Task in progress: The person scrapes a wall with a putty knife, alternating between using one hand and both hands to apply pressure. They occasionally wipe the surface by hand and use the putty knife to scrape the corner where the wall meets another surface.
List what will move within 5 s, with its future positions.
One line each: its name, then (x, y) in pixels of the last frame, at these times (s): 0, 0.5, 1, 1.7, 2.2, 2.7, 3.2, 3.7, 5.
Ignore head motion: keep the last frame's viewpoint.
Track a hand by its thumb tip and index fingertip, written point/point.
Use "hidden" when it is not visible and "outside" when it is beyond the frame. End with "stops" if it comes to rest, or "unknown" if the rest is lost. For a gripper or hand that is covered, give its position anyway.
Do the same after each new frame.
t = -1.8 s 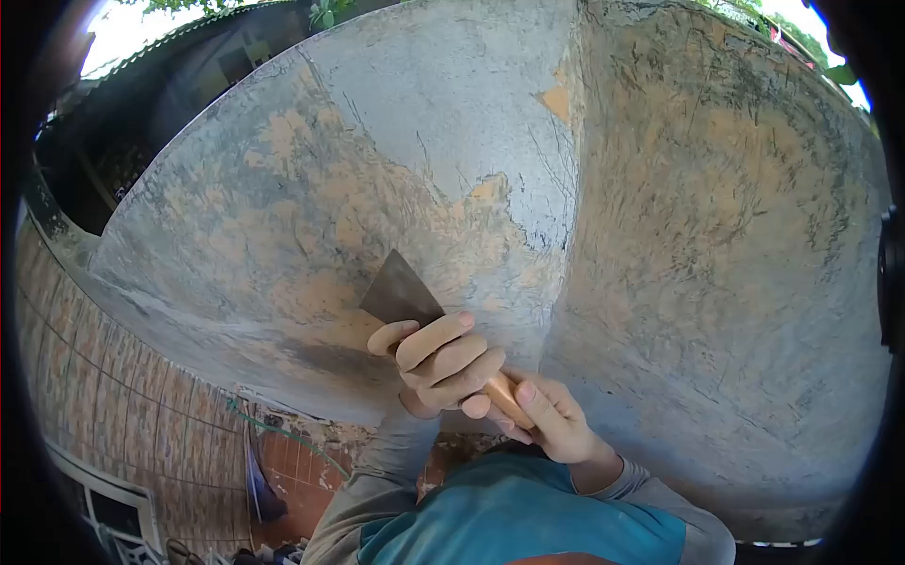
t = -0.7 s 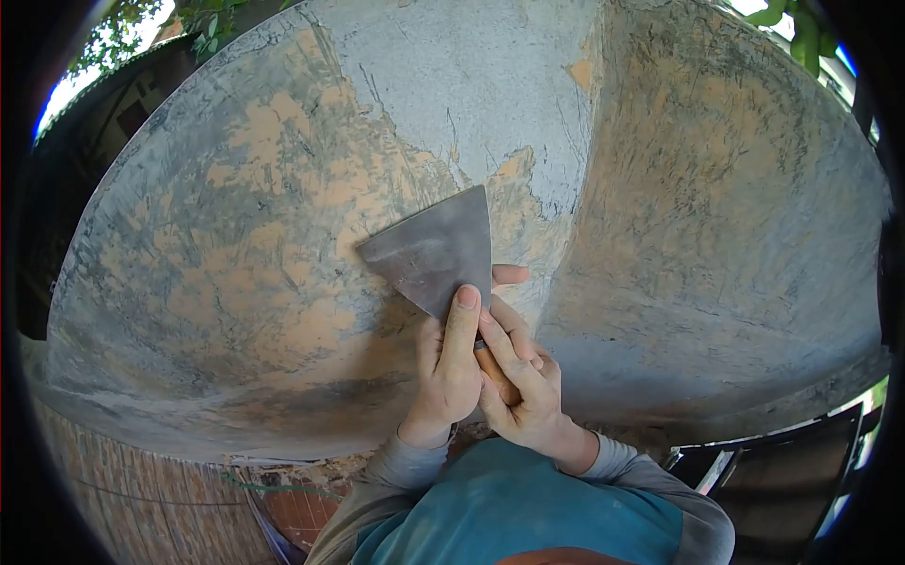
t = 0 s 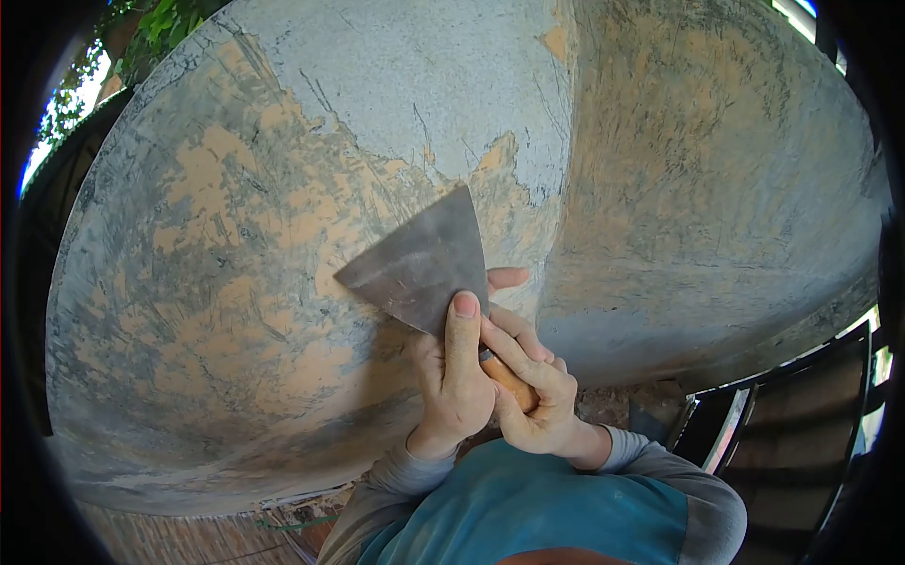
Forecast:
wide steel putty knife with wooden handle: (431, 280) (436, 282) (446, 268) (472, 228) (519, 250) (386, 403) (408, 488) (462, 430) (435, 289)
left hand: (458, 290)/(515, 277) (463, 295)/(519, 287) (473, 281)/(528, 270) (503, 247)/(558, 250) (541, 241)/(577, 246) (403, 401)/(454, 401) (427, 481)/(464, 471) (474, 432)/(517, 416) (579, 431)/(574, 383)
right hand: (485, 377)/(475, 322) (493, 389)/(478, 324) (509, 377)/(497, 322) (533, 355)/(521, 289) (563, 338)/(556, 274) (776, 327)/(709, 328) (762, 333)/(752, 437) (622, 398)/(615, 397) (501, 372)/(476, 331)

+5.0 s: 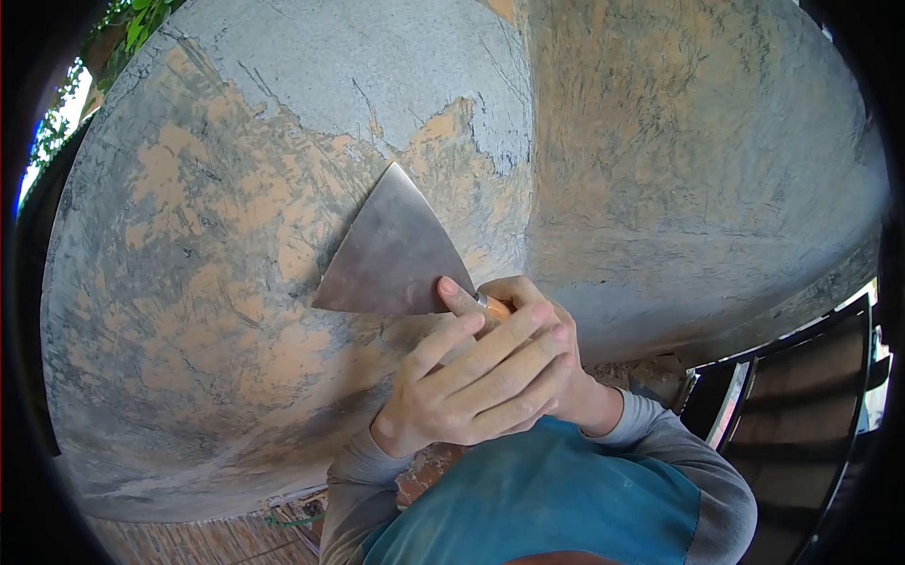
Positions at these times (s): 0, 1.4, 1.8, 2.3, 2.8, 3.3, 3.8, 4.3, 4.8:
wide steel putty knife with wooden handle: (403, 266) (435, 188) (454, 177) (436, 178) (448, 180) (438, 120) (418, 65) (444, 94) (428, 28)
left hand: (560, 408)/(551, 356) (603, 358)/(532, 269) (644, 350)/(553, 270) (636, 382)/(540, 260) (655, 379)/(554, 247) (643, 364)/(550, 208) (685, 323)/(556, 167) (718, 318)/(575, 176) (727, 313)/(592, 153)
right hand: (477, 348)/(445, 305) (497, 311)/(497, 312) (520, 303)/(516, 307) (522, 300)/(524, 308) (537, 285)/(532, 302) (545, 243)/(544, 262) (549, 206)/(555, 233) (562, 200)/(552, 224) (573, 184)/(557, 216)

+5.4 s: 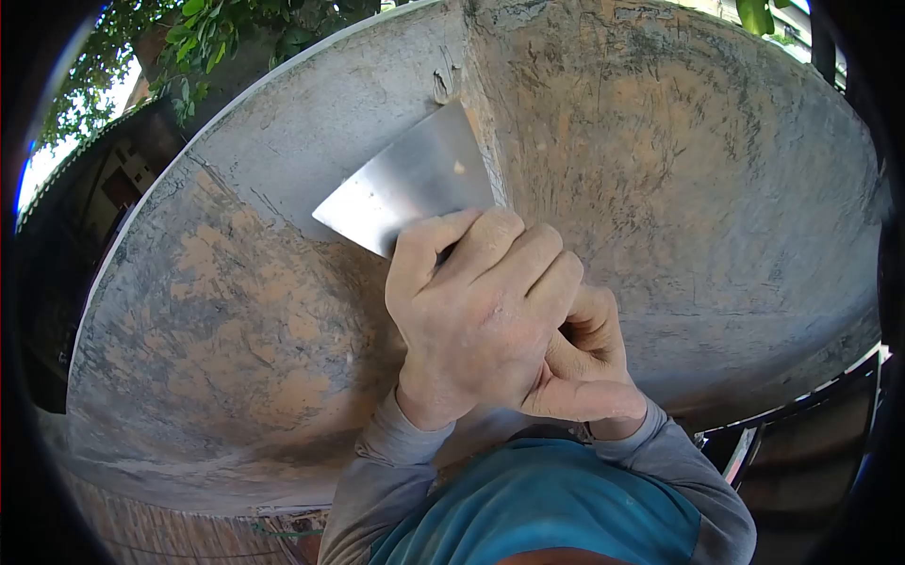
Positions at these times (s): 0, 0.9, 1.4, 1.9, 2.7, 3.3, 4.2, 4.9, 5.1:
wide steel putty knife with wooden handle: (421, 192) (507, 361) (499, 372) (436, 401) (446, 354) (456, 347) (450, 359) (448, 359) (457, 371)
left hand: (647, 420)/(535, 294) (517, 381)/(502, 356) (217, 373)/(159, 374) (239, 387)/(184, 375) (511, 422)/(502, 402) (529, 428)/(518, 400) (530, 433)/(499, 406) (522, 425)/(502, 396) (537, 436)/(507, 417)
right hand: (514, 312)/(506, 330) (527, 403)/(525, 366) (497, 413)/(495, 392) (459, 423)/(435, 410) (453, 421)/(462, 420) (449, 417)/(456, 412) (454, 416)/(455, 405) (449, 420)/(451, 410) (455, 440)/(458, 430)

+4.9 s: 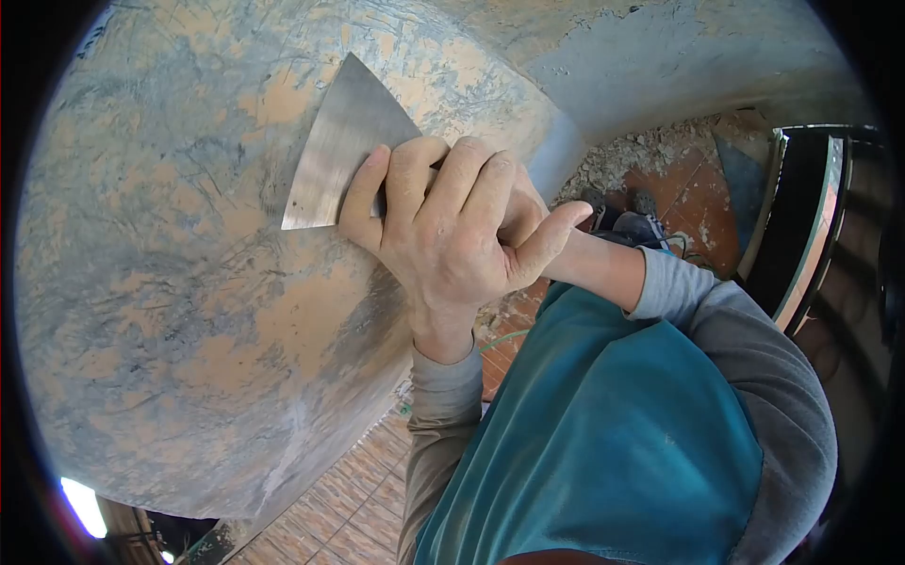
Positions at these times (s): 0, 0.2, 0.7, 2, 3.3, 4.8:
wide steel putty knife with wooden handle: (356, 150) (390, 154) (411, 216) (372, 164) (309, 173) (604, 255)
left hand: (563, 192)/(495, 149) (604, 205)/(529, 183) (592, 258)/(555, 235) (457, 240)/(437, 183) (508, 378)/(481, 261) (279, 470)/(200, 431)
right hand: (439, 236)/(433, 218) (472, 258)/(470, 237) (490, 286)/(500, 272) (378, 269)/(425, 222) (417, 289)/(408, 263) (593, 310)/(630, 245)

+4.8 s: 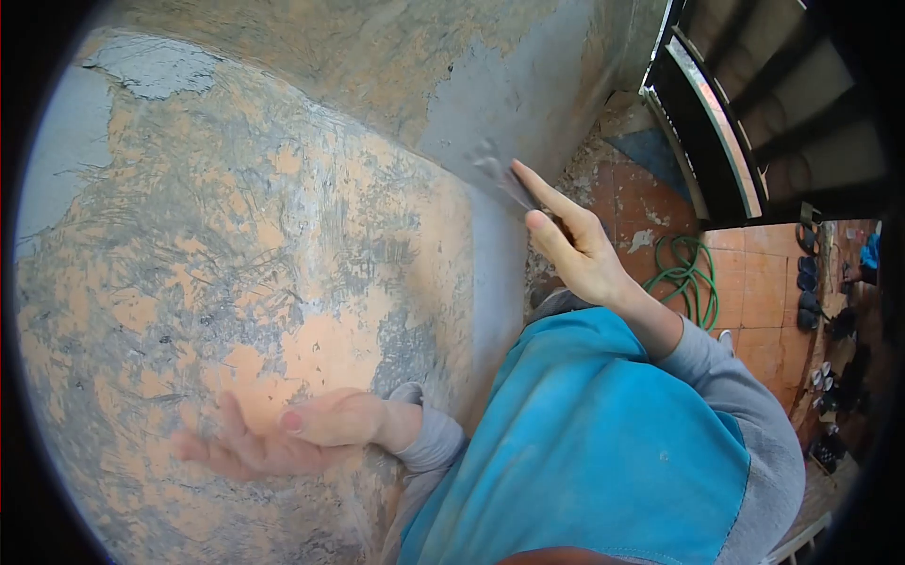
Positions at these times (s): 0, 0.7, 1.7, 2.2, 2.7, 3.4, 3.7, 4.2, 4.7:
wide steel putty knife with wooden handle: (509, 184) (615, 81) (543, 165) (338, 423) (293, 398) (305, 355) (325, 354) (300, 373) (311, 226)
left hand: (303, 419)/(219, 376) (534, 279)/(524, 285) unknown
right hand: (532, 221)/(522, 170) (647, 115)/(625, 74) (587, 175)/(540, 132) (393, 405)/(333, 424) (347, 412)/(291, 409) (365, 378)/(307, 373) (382, 378)/(326, 371) (359, 383)/(302, 390) (353, 283)/(311, 242)

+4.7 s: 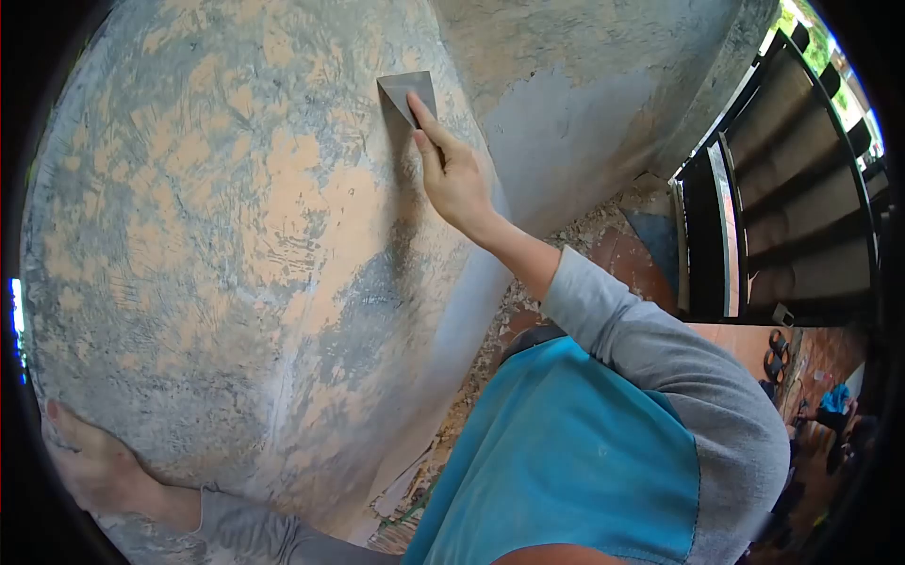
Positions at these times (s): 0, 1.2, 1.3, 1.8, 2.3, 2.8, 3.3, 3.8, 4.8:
wide steel putty knife with wooden handle: (413, 99) (423, 94) (413, 108) (415, 104) (410, 141) (435, 125) (447, 120) (446, 117) (454, 102)
right hand: (415, 155)/(405, 110) (442, 131)/(429, 96) (427, 145)/(416, 105) (428, 141)/(421, 105) (420, 172)/(416, 134) (443, 152)/(440, 126) (455, 148)/(452, 125) (448, 149)/(449, 117) (451, 137)/(454, 107)

